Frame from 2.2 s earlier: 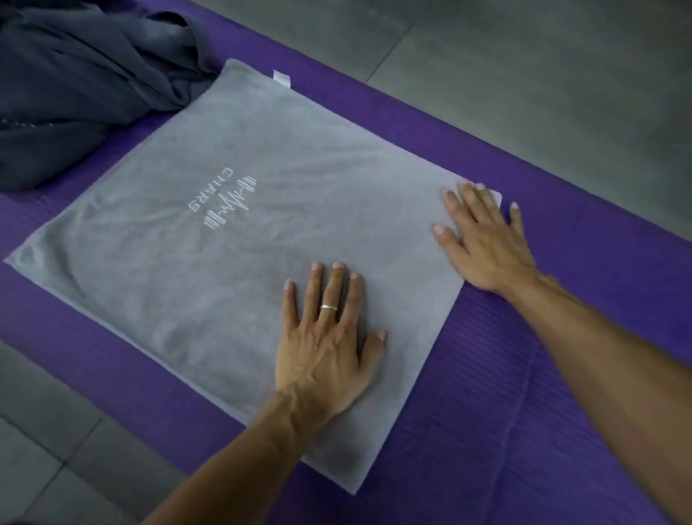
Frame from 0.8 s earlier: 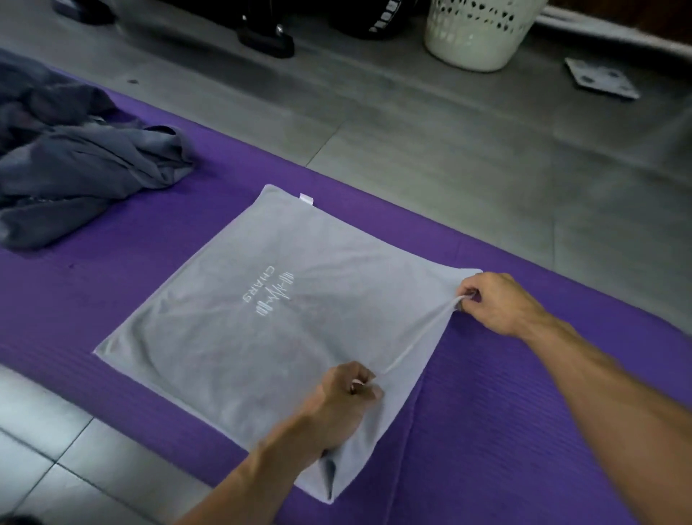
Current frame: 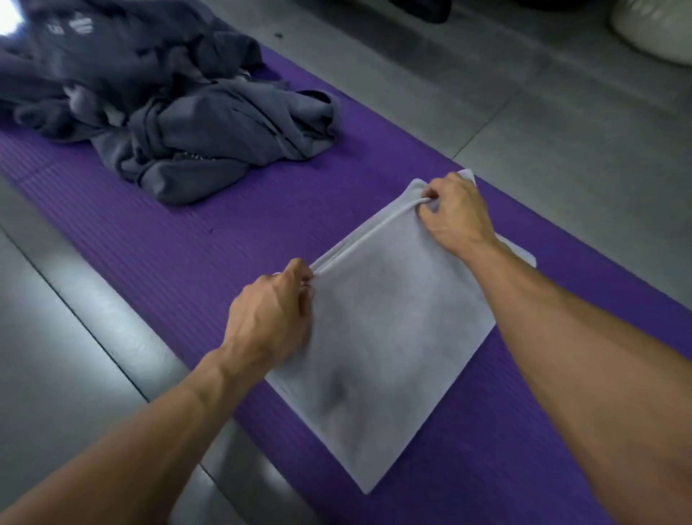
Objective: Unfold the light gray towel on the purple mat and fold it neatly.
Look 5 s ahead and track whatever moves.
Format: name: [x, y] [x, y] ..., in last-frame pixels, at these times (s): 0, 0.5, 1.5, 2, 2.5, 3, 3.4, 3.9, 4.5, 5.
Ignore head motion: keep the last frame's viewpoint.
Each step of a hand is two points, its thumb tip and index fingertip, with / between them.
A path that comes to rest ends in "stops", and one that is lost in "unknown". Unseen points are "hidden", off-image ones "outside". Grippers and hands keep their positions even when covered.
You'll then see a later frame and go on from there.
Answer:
light gray towel: [384, 319] [377, 322] [382, 294] [384, 295] [384, 290] [423, 348] [400, 330] [407, 322] [416, 321] [417, 322]
left hand: [308, 278]/[308, 268] [337, 301]/[335, 274] [447, 364]/[394, 293] [431, 430]/[407, 356] [379, 350]/[384, 359] [368, 353]/[372, 356] [334, 315]/[332, 308] [401, 337]/[391, 301] [401, 343]/[384, 301] [307, 400]/[323, 351]
right hand: [426, 200]/[425, 199] [372, 232]/[373, 210] [441, 304]/[439, 270] [491, 308]/[493, 279] [486, 312]/[452, 284] [510, 333]/[531, 340] [465, 278]/[457, 278] [401, 319]/[396, 289] [470, 296]/[481, 266] [357, 393]/[356, 352]

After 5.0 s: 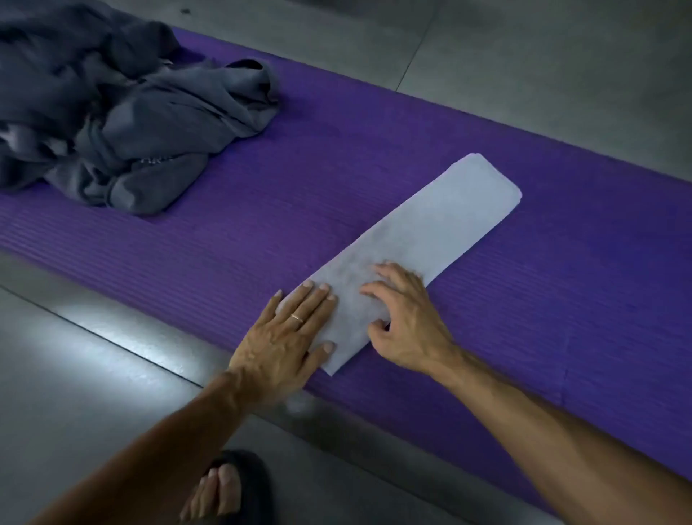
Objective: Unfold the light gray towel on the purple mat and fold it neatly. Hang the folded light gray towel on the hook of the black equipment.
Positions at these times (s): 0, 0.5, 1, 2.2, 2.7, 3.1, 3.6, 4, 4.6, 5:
light gray towel: [405, 249] [404, 244] [463, 258] [459, 235] [458, 232] [464, 228] [450, 223] [536, 156] hidden hidden
left hand: [330, 338]/[331, 298] [345, 308]/[317, 299] [439, 234]/[427, 232] [449, 284]/[467, 260] [456, 279]/[466, 257] [453, 299]/[465, 258] [450, 222]/[443, 213] [476, 202]/[449, 192] unknown
right hand: [371, 320]/[360, 289] [359, 281]/[368, 300] [463, 221]/[458, 216] [463, 214]/[440, 211] [497, 233]/[458, 215] [515, 268]/[506, 209] [502, 224]/[499, 214] [584, 172]/[606, 151] unknown

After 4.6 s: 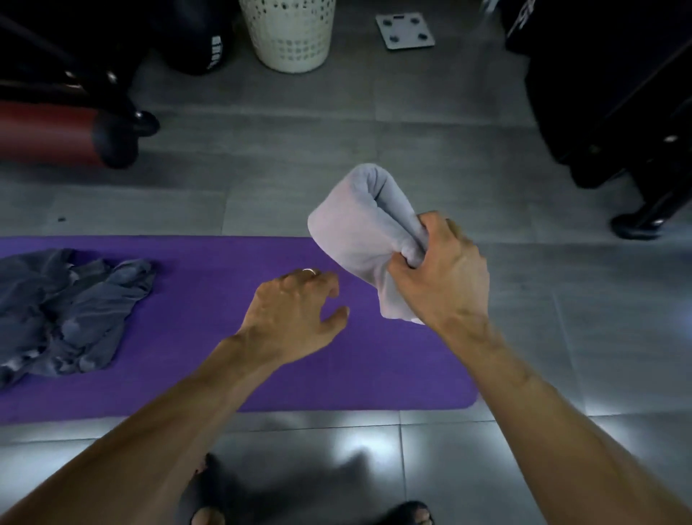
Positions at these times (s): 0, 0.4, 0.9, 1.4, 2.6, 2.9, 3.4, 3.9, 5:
light gray towel: [370, 233] [515, 136] outside outside outside outside outside outside outside
left hand: [348, 303]/[336, 288] [541, 218]/[506, 200] outside outside outside outside outside outside outside
right hand: [402, 249]/[414, 226] [635, 112]/[648, 84] outside outside outside outside outside outside outside

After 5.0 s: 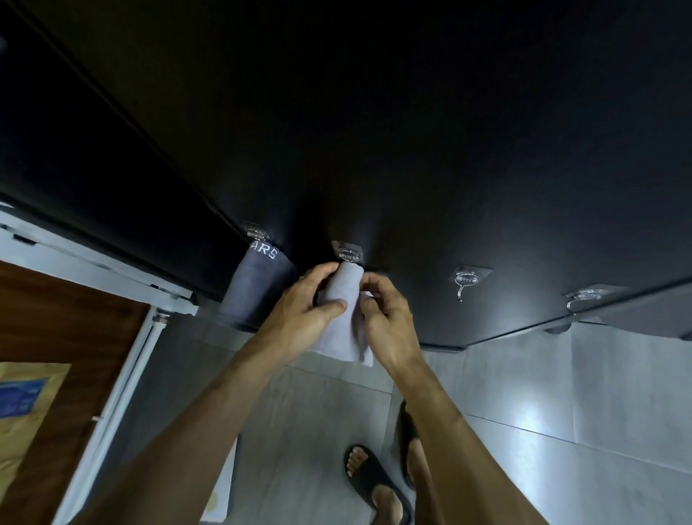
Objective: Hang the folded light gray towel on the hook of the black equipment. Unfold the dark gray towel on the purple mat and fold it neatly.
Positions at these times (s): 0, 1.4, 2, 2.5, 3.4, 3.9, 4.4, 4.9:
left hand: [345, 303]/[344, 262] outside outside unknown
right hand: [366, 301]/[352, 282] outside outside unknown

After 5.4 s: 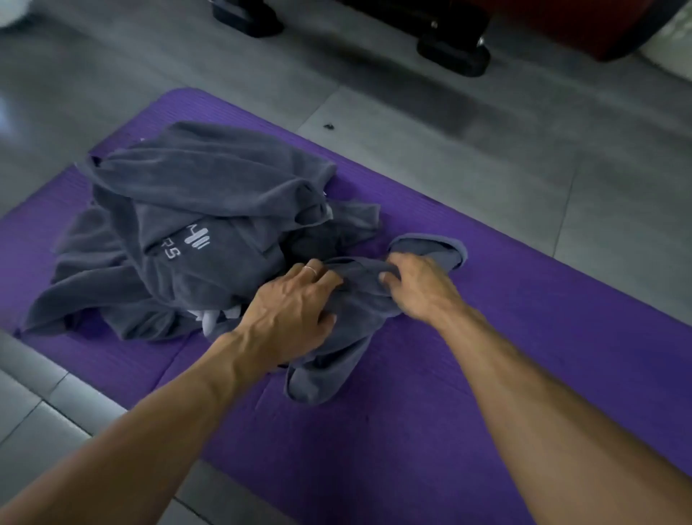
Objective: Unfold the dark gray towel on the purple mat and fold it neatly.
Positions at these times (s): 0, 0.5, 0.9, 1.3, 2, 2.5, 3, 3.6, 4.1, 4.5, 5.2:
dark gray towel: [355, 303] [442, 331] [521, 345] [584, 426] [526, 422] [689, 483] outside outside outside outside outside
left hand: [334, 313]/[338, 278] [383, 314]/[369, 283] [496, 313]/[511, 278] [567, 459]/[569, 427] [581, 400]/[590, 382] outside outside outside outside/[673, 497] outside/[628, 502] [602, 499]/[583, 464]
right hand: [382, 271]/[388, 276] [508, 266]/[489, 276] outside outside [664, 406]/[656, 394] outside outside outside outside outside [667, 494]/[658, 480]

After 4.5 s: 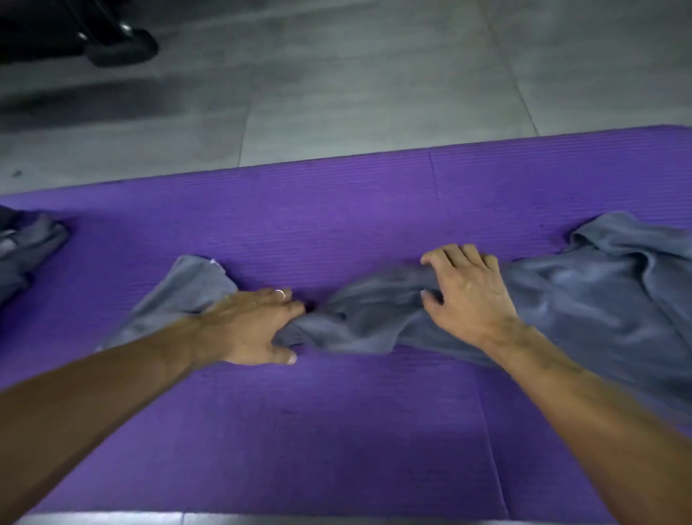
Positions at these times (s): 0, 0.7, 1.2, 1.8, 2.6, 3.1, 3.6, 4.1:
dark gray towel: [395, 308] [342, 358] [304, 344] [261, 341] [213, 329] [198, 341] [176, 358] [152, 359]
left hand: [299, 351]/[300, 320] [218, 332]/[215, 314] [169, 286]/[159, 277] [154, 367]/[113, 341] [122, 374]/[84, 352] [102, 385]/[78, 400] [37, 415]/[37, 423] [39, 391]/[25, 373]
right hand: [426, 294]/[428, 268] [302, 295]/[309, 288] [236, 227]/[233, 226] [168, 296]/[158, 266] [109, 308]/[82, 299] [106, 315]/[108, 308] [76, 302]/[73, 290] [57, 284]/[52, 269]

